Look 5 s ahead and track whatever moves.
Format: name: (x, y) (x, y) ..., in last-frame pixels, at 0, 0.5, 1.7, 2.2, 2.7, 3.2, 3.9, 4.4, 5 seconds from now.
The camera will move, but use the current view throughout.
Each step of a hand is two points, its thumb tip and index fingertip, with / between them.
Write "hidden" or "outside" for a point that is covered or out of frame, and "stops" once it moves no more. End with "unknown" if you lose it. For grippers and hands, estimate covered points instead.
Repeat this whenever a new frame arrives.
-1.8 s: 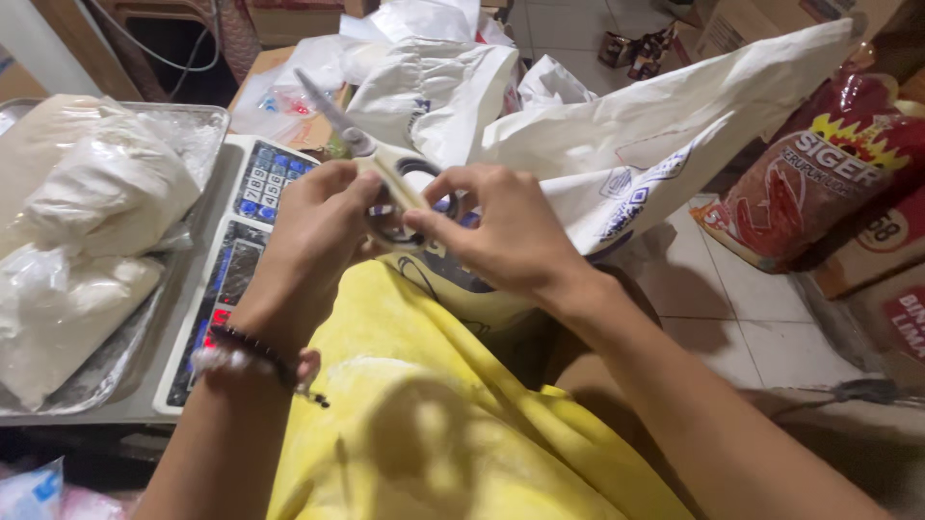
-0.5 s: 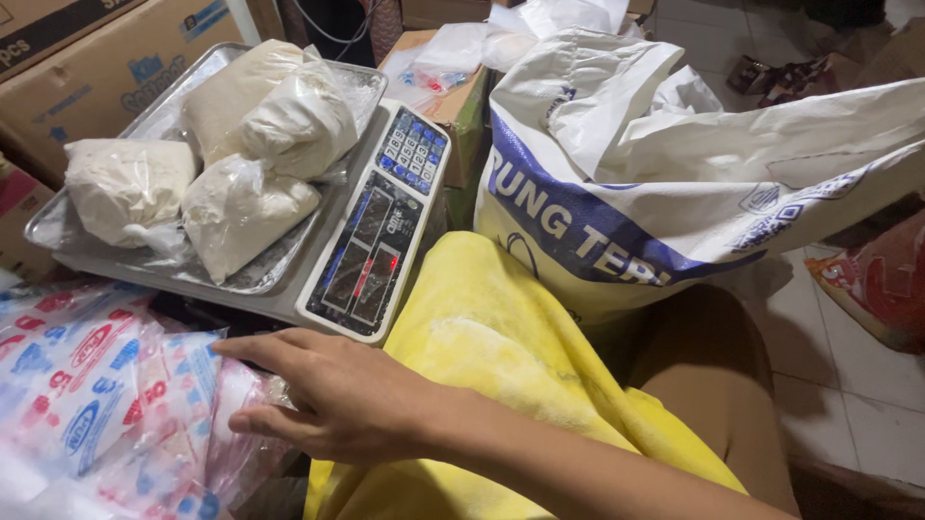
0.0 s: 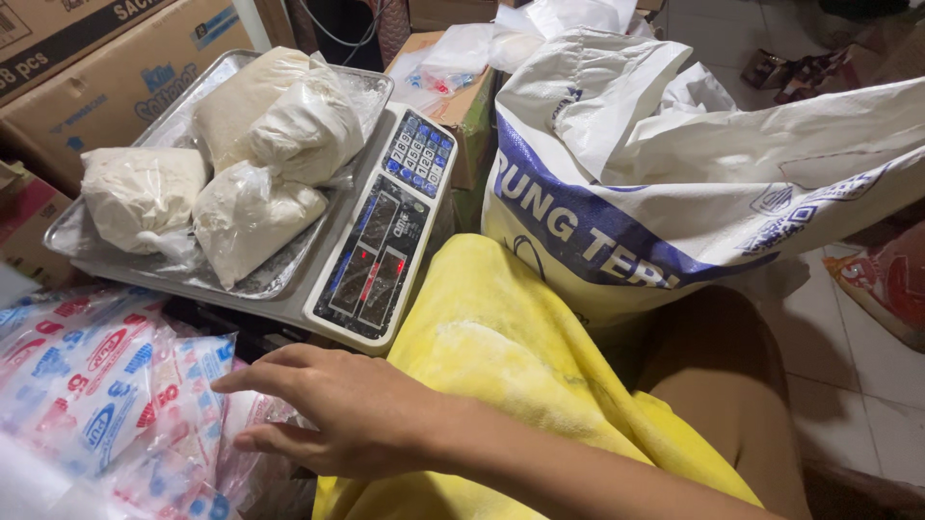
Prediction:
white flour sack with blue band: (639, 198) (639, 198) (627, 182) (624, 195) (629, 198) (633, 198) (614, 197) (612, 197) (621, 195)
right hand: (242, 449)/(214, 390) (305, 366)/(289, 311) (785, 141)/(782, 142) outside outside outside outside outside outside

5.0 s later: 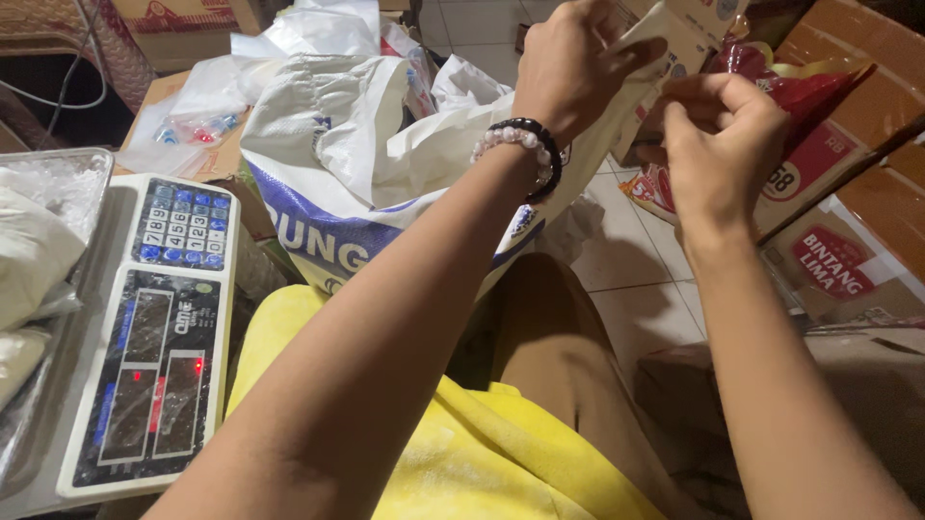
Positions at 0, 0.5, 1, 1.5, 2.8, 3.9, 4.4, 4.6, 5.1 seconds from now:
left hand: (659, 43)/(606, 38) (656, 27)/(627, 33) (656, 40)/(640, 20) (654, 26)/(638, 9) (639, 80)/(629, 79) (609, 96)/(589, 94) (618, 96)/(589, 94) (618, 91)/(588, 92) (584, 69)/(582, 67)
right hand: (673, 95)/(667, 90) (675, 66)/(665, 68) (664, 77)/(657, 86) (653, 64)/(655, 58) (695, 68)/(679, 66) (645, 108)/(644, 100) (660, 84)/(650, 89) (684, 68)/(676, 77) (677, 73)/(672, 71)

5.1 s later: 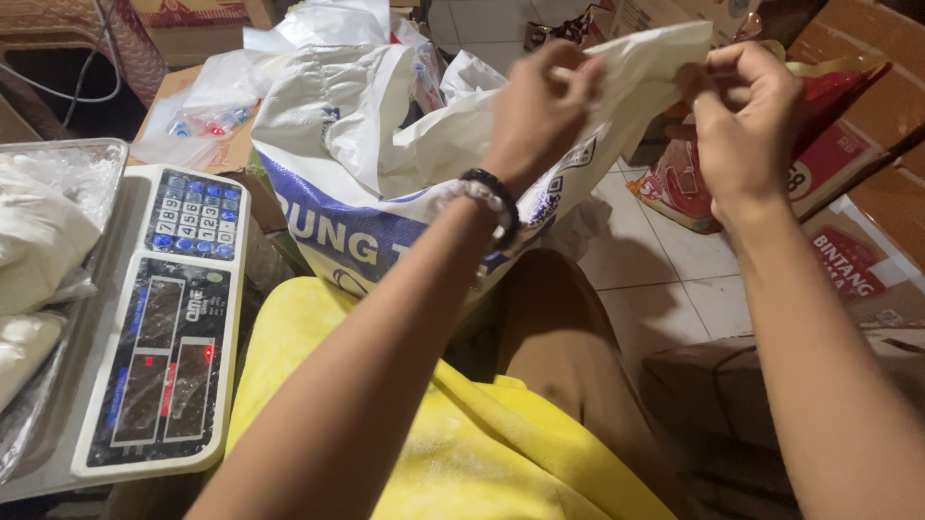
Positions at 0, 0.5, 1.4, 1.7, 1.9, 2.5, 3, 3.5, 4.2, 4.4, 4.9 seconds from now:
white flour sack with blue band: (426, 194) (452, 197) (452, 189) (448, 191) (446, 191) (447, 191) (449, 191) (449, 192) (443, 195) stops
left hand: (596, 68)/(594, 65) (501, 81)/(499, 73) (505, 72)/(490, 48) (502, 71)/(498, 80) (502, 70)/(498, 74) (506, 69)/(500, 79) (509, 79)/(504, 85) (501, 77)/(494, 82) (495, 81)/(491, 79) (492, 80)/(487, 85) (495, 89)/(489, 92)
right hand: (689, 73)/(685, 71) (659, 67)/(685, 42) (519, 102)/(530, 90) (518, 102)/(529, 108) (526, 97)/(532, 104) (523, 95)/(533, 93) (532, 94)/(540, 93) (561, 79)/(566, 81) (519, 102)/(521, 94) (516, 100)/(519, 98) (530, 103)/(538, 107)

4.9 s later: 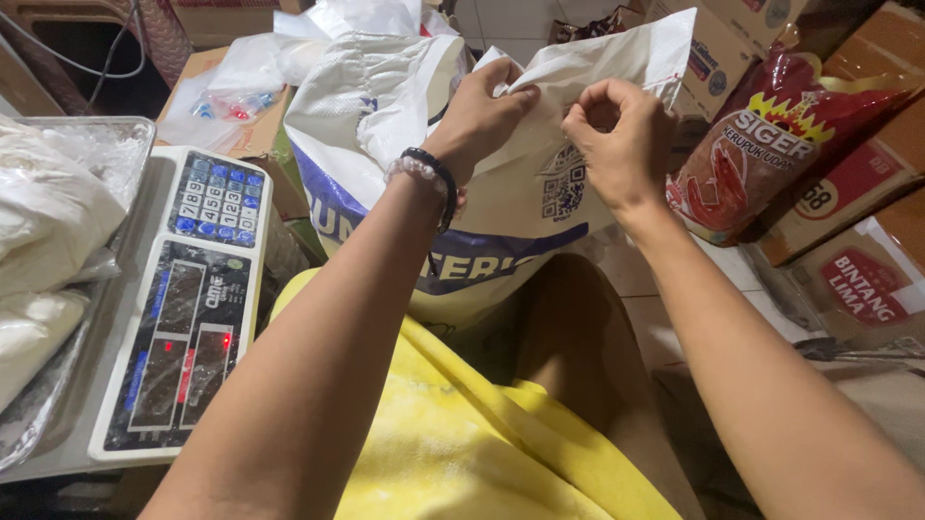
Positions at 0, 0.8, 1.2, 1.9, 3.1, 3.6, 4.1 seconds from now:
white flour sack with blue band: (471, 196) (469, 197) (470, 198) (449, 185) (459, 189) (454, 193) (450, 190)
left hand: (536, 90)/(528, 93) (536, 95)/(524, 93) (535, 94)/(525, 95) (591, 51)/(569, 21) (715, 65)/(703, 71) (690, 79)/(684, 65) (674, 77)/(671, 62)
right hand: (573, 108)/(580, 112) (585, 102)/(580, 108) (576, 108)/(574, 113) (726, 82)/(723, 86) (735, 63)/(726, 73) (737, 70)/(720, 71) (743, 75)/(729, 75)

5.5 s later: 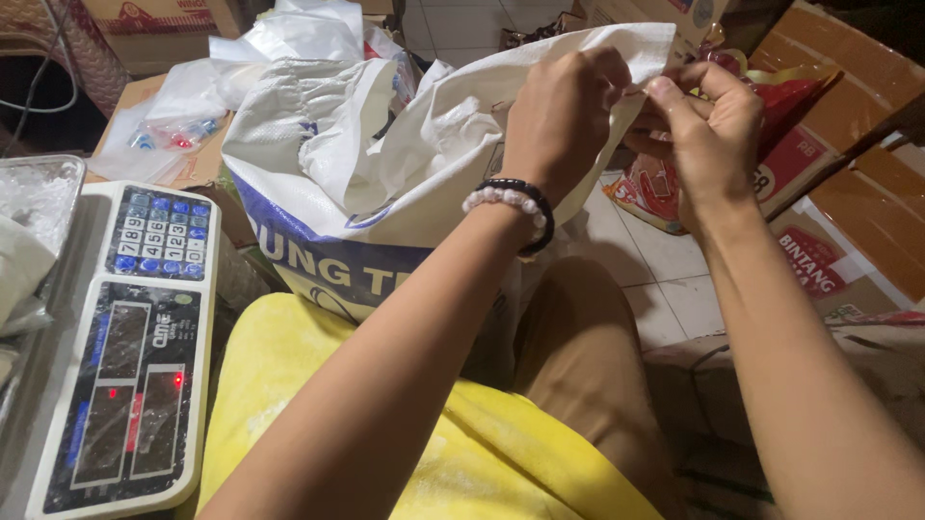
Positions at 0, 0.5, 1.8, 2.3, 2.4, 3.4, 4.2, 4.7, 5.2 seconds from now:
left hand: (615, 83)/(621, 78) (638, 84)/(623, 85) (592, 66)/(597, 54) (584, 52)/(575, 47) (598, 37)/(574, 39) (590, 105)/(564, 87) (582, 117)/(558, 95) (576, 87)/(556, 63) (606, 78)/(606, 67)
right hand: (659, 83)/(652, 82) (654, 85)/(679, 67) (634, 64)/(631, 66) (608, 89)/(614, 75) (605, 89)/(619, 82) (615, 95)/(611, 97) (614, 97)/(606, 106) (673, 37)/(652, 38) (650, 35)/(626, 55)

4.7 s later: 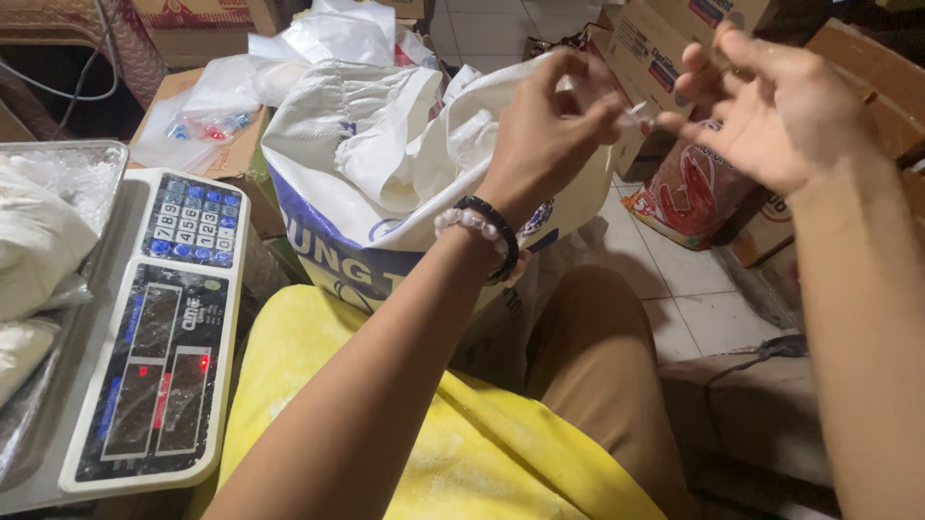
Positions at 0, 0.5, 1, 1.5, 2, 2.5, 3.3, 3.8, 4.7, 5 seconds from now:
left hand: (613, 100)/(594, 75) (645, 92)/(645, 82) (658, 101)/(640, 96) (625, 78)/(605, 59) (655, 108)/(651, 102) (663, 85)/(665, 84) (655, 93)/(654, 89) (647, 95)/(648, 84) (645, 79)/(637, 70) (644, 98)/(657, 69)
right hand: (715, 55)/(693, 55) (691, 52)/(665, 71) (685, 62)/(660, 64) (693, 67)/(678, 64) (692, 65)/(677, 71) (687, 66)/(667, 74) (694, 57)/(689, 52) (688, 103)/(680, 93) (715, 87)/(704, 87) (732, 88)/(714, 86)

